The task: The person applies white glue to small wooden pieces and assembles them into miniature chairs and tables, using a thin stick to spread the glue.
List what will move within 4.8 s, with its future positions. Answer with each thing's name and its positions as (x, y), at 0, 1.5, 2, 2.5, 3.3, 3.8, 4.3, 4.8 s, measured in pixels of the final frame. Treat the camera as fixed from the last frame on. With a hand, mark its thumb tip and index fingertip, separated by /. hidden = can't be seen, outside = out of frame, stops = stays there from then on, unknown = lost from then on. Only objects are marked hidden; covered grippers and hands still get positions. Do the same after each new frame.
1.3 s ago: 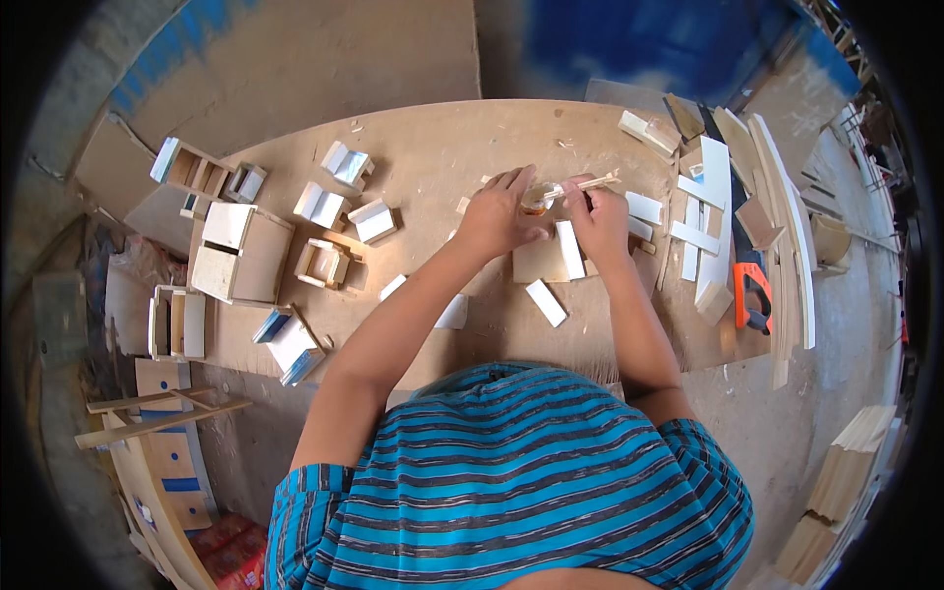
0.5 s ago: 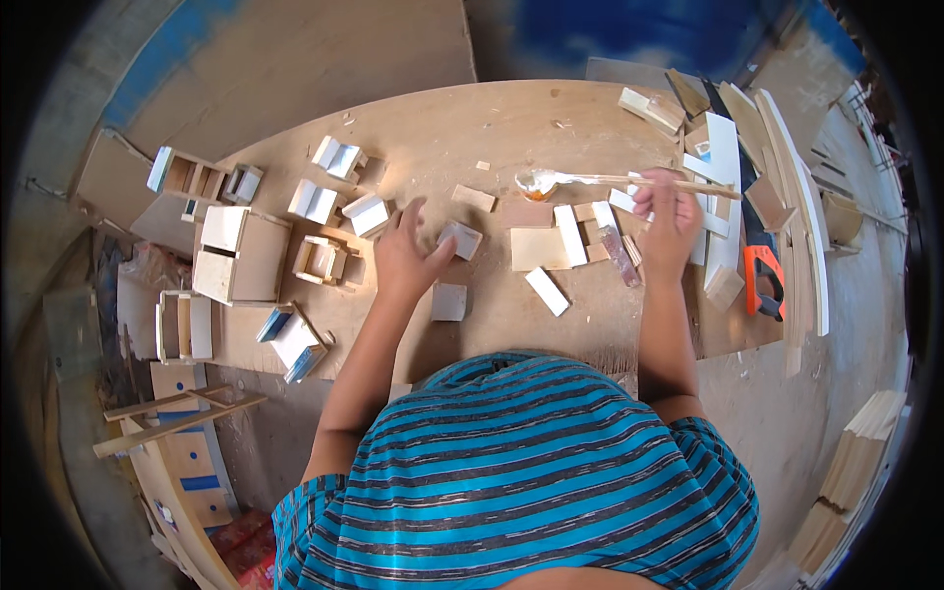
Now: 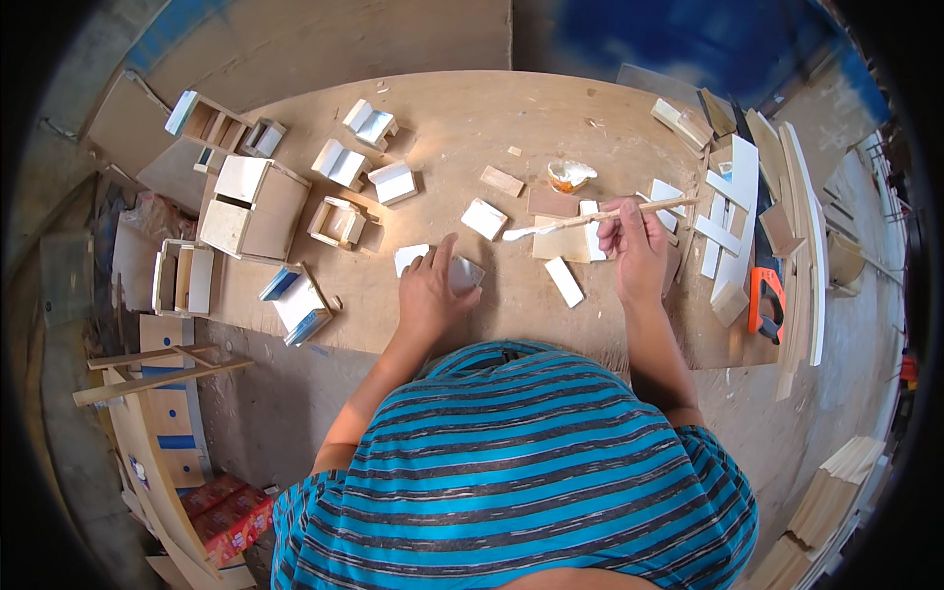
long wooden glue stick: (597, 217) (535, 386) (650, 262) (609, 144) (617, 167) stops
white square wooden panel: (465, 274) (423, 309) (412, 315) (435, 297) (462, 275) stops
small white wooden block: (484, 218) (484, 218) (484, 218) (484, 218) (483, 222) (498, 228) (499, 242) (507, 219)
left hand: (473, 292)/(450, 235) (452, 322)/(386, 231) (431, 324)/(372, 251) (446, 311)/(402, 246) (474, 287)/(441, 232) (481, 284)/(446, 230) stops
right hand: (630, 202)/(605, 209) (562, 404)/(554, 393) (688, 277)/(665, 260) (594, 151)/(605, 152) (492, 223)/(502, 204) (505, 232)/(504, 210) (505, 236)/(512, 220) (514, 219)/(510, 201)

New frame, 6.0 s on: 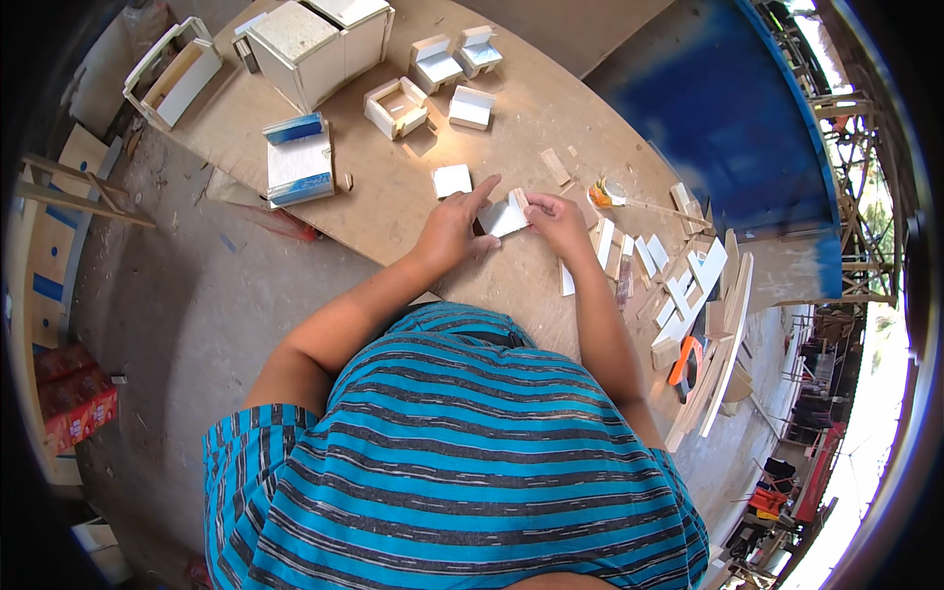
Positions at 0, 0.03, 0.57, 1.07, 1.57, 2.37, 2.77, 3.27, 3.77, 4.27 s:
right hand: (523, 210)/(521, 199) (523, 210)/(520, 199) (524, 212)/(521, 202) (524, 212)/(521, 204) (522, 214)/(520, 202) (519, 233)/(520, 202) (519, 231)/(518, 202) (523, 230)/(521, 199) (538, 235)/(540, 201) (629, 229)/(650, 219)

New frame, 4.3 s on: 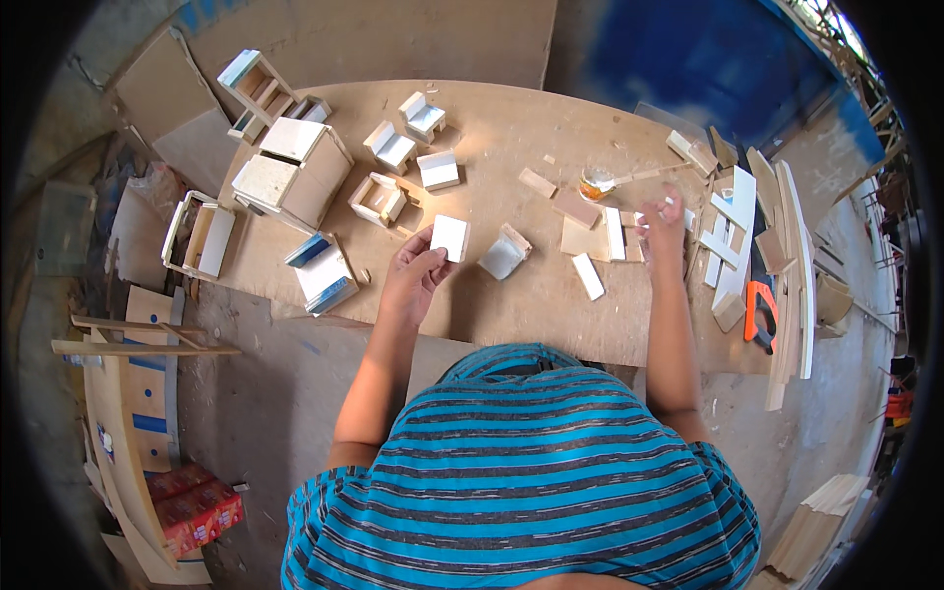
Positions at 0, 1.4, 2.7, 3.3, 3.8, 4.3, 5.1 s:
long wooden glue stick: (643, 174) (661, 171) (587, 215) (582, 225) (564, 276) (565, 289) (583, 247)
small white wooden block: (450, 237) (444, 236) (460, 221) (467, 224) (457, 218) (453, 219) (471, 236)
left hand: (439, 248)/(442, 228) (440, 237)/(439, 218) (450, 232)/(448, 211) (452, 238)/(455, 215) (445, 232)/(452, 212) (443, 234)/(443, 210) (457, 246)/(458, 220)
right hand: (635, 205)/(655, 184) (663, 162)/(663, 165) (645, 216)/(625, 209) (624, 232)/(609, 220) (579, 295)/(568, 290) (581, 311)/(573, 303) (640, 258)/(619, 251)

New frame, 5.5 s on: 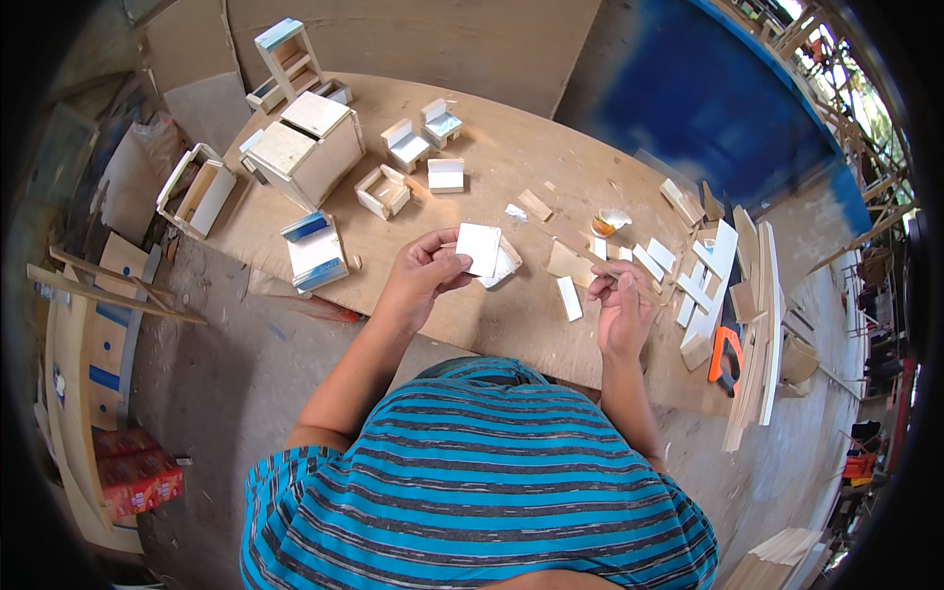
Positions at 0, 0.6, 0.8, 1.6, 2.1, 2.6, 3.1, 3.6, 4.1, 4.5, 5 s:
long wooden glue stick: (581, 254) (674, 235) (652, 217) stops
small white wooden block: (478, 249) (449, 243) (457, 241) (475, 251) stops
left hand: (464, 255)/(466, 232) (442, 247)/(441, 226) (449, 246)/(447, 222) (466, 270)/(463, 235) (458, 285)/(458, 242) (460, 279)/(463, 250) (461, 277)/(465, 251) (461, 281)/(462, 243) (463, 278)/(465, 247) stops
right hand: (628, 276)/(613, 264) (682, 231)/(676, 231) (658, 211)/(657, 213) (568, 257)/(571, 236) (512, 252)/(508, 243) (509, 254)/(505, 245) (508, 254)/(505, 247) (502, 290)/(518, 234) (504, 282)/(519, 231) (504, 283)/(513, 237) (500, 281)/(511, 234)

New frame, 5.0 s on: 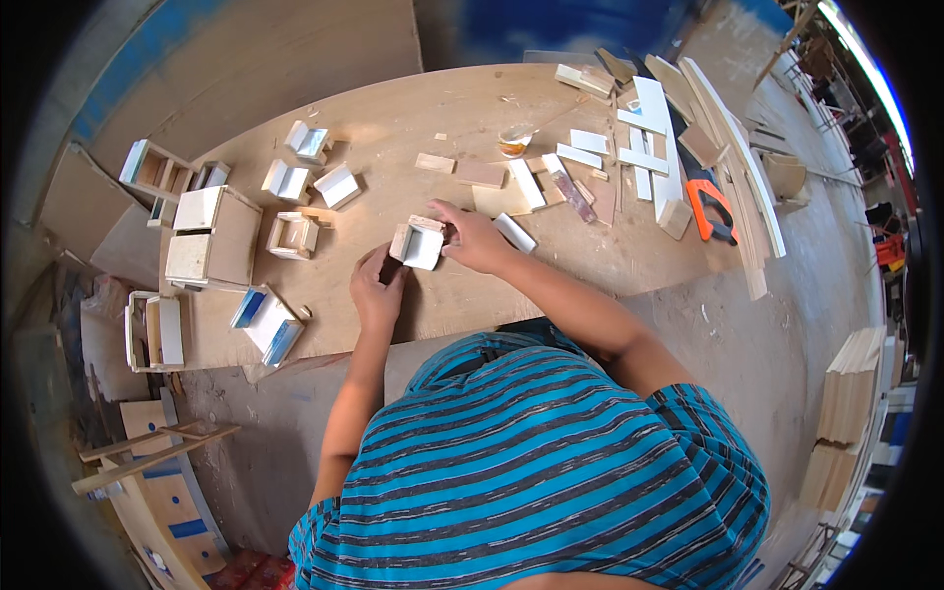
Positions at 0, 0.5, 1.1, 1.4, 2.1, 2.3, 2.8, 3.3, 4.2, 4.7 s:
white square wooden panel: (422, 249) (422, 249) (422, 249) (422, 249) (409, 235) stops
small white wooden block: (426, 226) (433, 223) (439, 219) (441, 217) (402, 216) (398, 215) stops
short white wooden strip: (515, 232) (515, 232) (515, 232) (515, 232) (515, 232) (515, 232) (515, 232) (570, 232) (543, 232) (543, 232)
left hand: (405, 270)/(395, 243) (408, 270)/(391, 238) (410, 268)/(393, 234) (408, 271)/(386, 229) (415, 294)/(368, 245) (413, 293)/(368, 244) (392, 330)/(384, 308) (425, 327)/(428, 311) (532, 272)/(540, 255) (569, 270)/(576, 254)
right hand: (446, 252)/(430, 203) (449, 255)/(438, 194) (453, 250)/(436, 194) (469, 248)/(469, 189) (437, 224)/(432, 176) (439, 221)/(432, 174) (540, 232)/(539, 212) (572, 253)/(567, 231) (639, 175)/(658, 147) (641, 183)/(655, 154)

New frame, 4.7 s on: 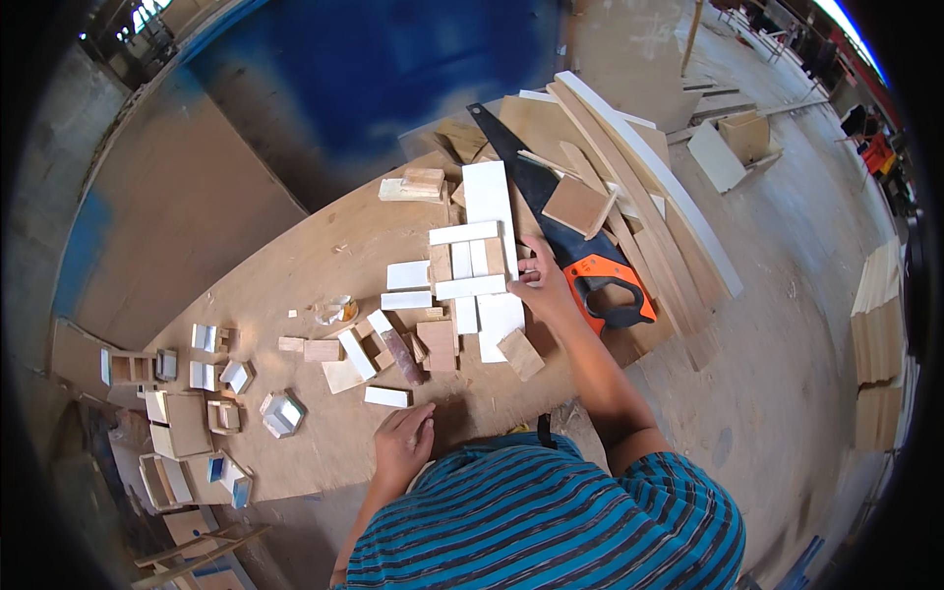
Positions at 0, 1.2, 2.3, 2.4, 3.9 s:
wide white wooden board: (494, 258) (514, 271) stops
short thin wooden stick: hidden hidden (438, 334) (438, 337) (363, 475)
left hand: (426, 420)/(428, 405) (412, 456)/(409, 444) (405, 458)/(400, 445) (404, 458)/(399, 446) (358, 487)/(352, 479)
right hand: (509, 283)/(523, 235) (460, 217)/(457, 193) (457, 339)/(439, 312) (460, 338)/(446, 317) (369, 459)/(374, 453)

